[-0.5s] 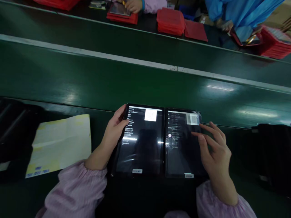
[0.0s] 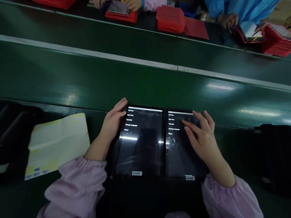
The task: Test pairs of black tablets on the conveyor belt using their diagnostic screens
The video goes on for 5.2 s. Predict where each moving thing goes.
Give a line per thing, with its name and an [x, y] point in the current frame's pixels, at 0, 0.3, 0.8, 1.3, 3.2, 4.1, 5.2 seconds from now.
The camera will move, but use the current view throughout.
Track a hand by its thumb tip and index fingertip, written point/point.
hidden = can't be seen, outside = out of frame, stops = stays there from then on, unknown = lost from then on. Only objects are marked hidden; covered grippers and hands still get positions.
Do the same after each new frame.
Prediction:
black tablet: [140, 142] [140, 143] [140, 142] [139, 143] [134, 147] [142, 148] [142, 145]
black tablet: [185, 144] [185, 144] [185, 144] [185, 144] [180, 146] [197, 148] [197, 148]
left hand: [126, 112]/[129, 103] [131, 114]/[131, 101] [126, 119]/[126, 106] [126, 125]/[125, 110] [120, 142]/[123, 129] [124, 135]/[123, 125] [120, 133]/[124, 124]
right hand: [186, 127]/[180, 121] [198, 126]/[189, 122] [189, 136]/[181, 136] [187, 135]/[178, 131] [195, 145]/[194, 139] [161, 135]/[162, 123] [149, 166]/[144, 159]

